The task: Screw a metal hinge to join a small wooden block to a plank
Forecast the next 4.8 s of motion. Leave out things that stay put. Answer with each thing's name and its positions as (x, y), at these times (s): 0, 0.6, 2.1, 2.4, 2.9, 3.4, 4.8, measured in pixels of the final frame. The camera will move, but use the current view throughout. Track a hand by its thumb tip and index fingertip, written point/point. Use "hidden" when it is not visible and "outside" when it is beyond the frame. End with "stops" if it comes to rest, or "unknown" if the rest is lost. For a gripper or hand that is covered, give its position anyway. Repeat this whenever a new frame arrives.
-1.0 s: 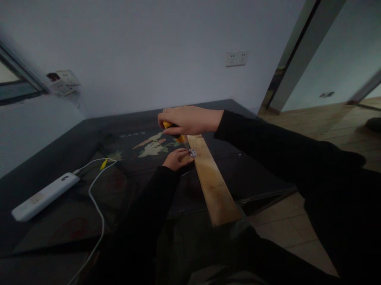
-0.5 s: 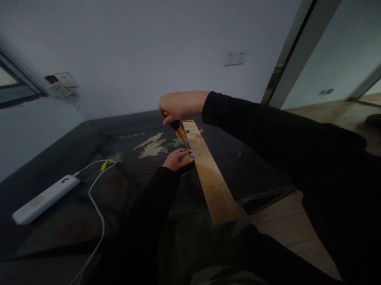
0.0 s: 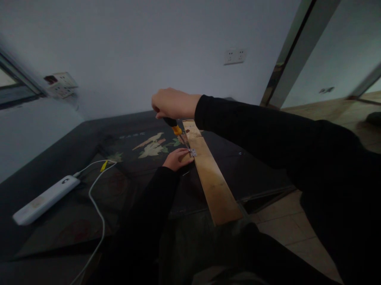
right hand: (161, 118)/(161, 114) (161, 117)/(163, 111) (163, 119)/(160, 114) (166, 123)/(161, 117) (164, 124)/(159, 118) (169, 118)/(167, 113) (166, 126)/(162, 121)

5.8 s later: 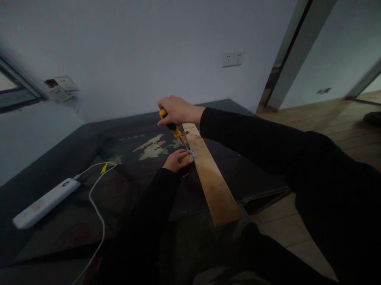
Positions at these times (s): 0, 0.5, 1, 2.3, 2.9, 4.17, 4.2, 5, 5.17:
right hand: (161, 125)/(161, 116) (165, 127)/(161, 119) (170, 129)/(160, 123) (163, 130)/(159, 119) (164, 129)/(156, 122) (162, 132)/(156, 124) (162, 131)/(156, 122) (157, 127)/(158, 121) (158, 132)/(157, 129)

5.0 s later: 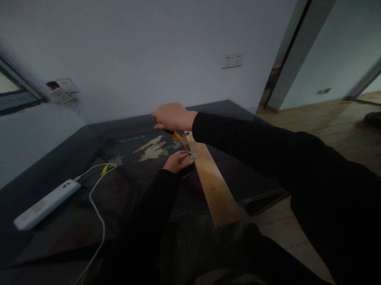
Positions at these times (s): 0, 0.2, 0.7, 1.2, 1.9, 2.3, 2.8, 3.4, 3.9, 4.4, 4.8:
right hand: (157, 128)/(158, 122) (158, 133)/(157, 130) (155, 132)/(159, 127) (157, 125)/(155, 121) stops

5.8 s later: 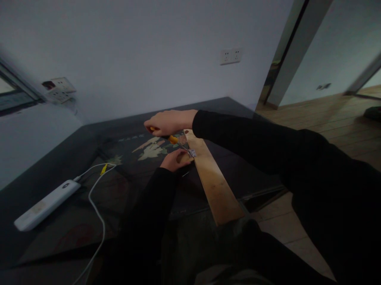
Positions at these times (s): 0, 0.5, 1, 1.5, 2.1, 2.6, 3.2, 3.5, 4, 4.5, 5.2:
yellow and black screwdriver: (173, 139) (174, 139) (173, 139) (173, 140) (174, 140) (177, 124) (221, 130) (221, 134) stops
left hand: (190, 163)/(188, 153) (190, 164)/(188, 153) (190, 164)/(189, 153) (190, 164)/(189, 154) (190, 164)/(190, 153) (190, 164)/(189, 154) (189, 168)/(188, 168) (191, 171)/(188, 168) (187, 165)/(184, 152) (186, 165)/(183, 152) (188, 174)/(188, 174)
right hand: (154, 136)/(151, 134) (154, 138)/(152, 132) (153, 137)/(152, 129) (158, 139)/(151, 131) (155, 139)/(153, 129) (167, 112)/(172, 104) (232, 132)/(233, 129) (231, 135)/(231, 133) (230, 135)/(231, 134) stops

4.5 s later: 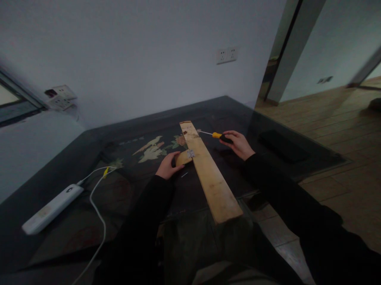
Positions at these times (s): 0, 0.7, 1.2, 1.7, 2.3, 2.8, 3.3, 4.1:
yellow and black screwdriver: (217, 135) (217, 136) (217, 136) (218, 135) (219, 131) (205, 133) (205, 137) (184, 134)
small metal screw: (184, 175) (185, 174) (187, 150) (187, 154) stops
left hand: (184, 166)/(180, 153) (185, 174)/(185, 175) (189, 150)/(188, 147) (188, 155)/(187, 154) stops
right hand: (224, 135)/(225, 134) (224, 136)/(224, 135) (224, 136)/(225, 134) (225, 135)/(225, 134) (228, 130)/(232, 128) (216, 116)/(218, 119) (215, 121)/(217, 123) (175, 122)/(179, 117)

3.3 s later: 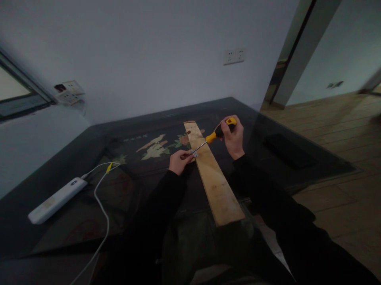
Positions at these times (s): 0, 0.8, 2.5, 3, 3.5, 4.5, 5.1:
yellow and black screwdriver: (211, 138) (191, 134) (174, 141) stops
left hand: (193, 156)/(191, 155) (192, 156)/(191, 155) (192, 156)/(189, 158) (191, 157)/(190, 158) (193, 164)/(190, 150) stops
right hand: (222, 122)/(224, 125) (182, 121)/(187, 116) (150, 136)/(156, 129) (153, 142)/(154, 137) (154, 138)/(154, 132) (162, 138)/(151, 131) (162, 139)/(154, 133)

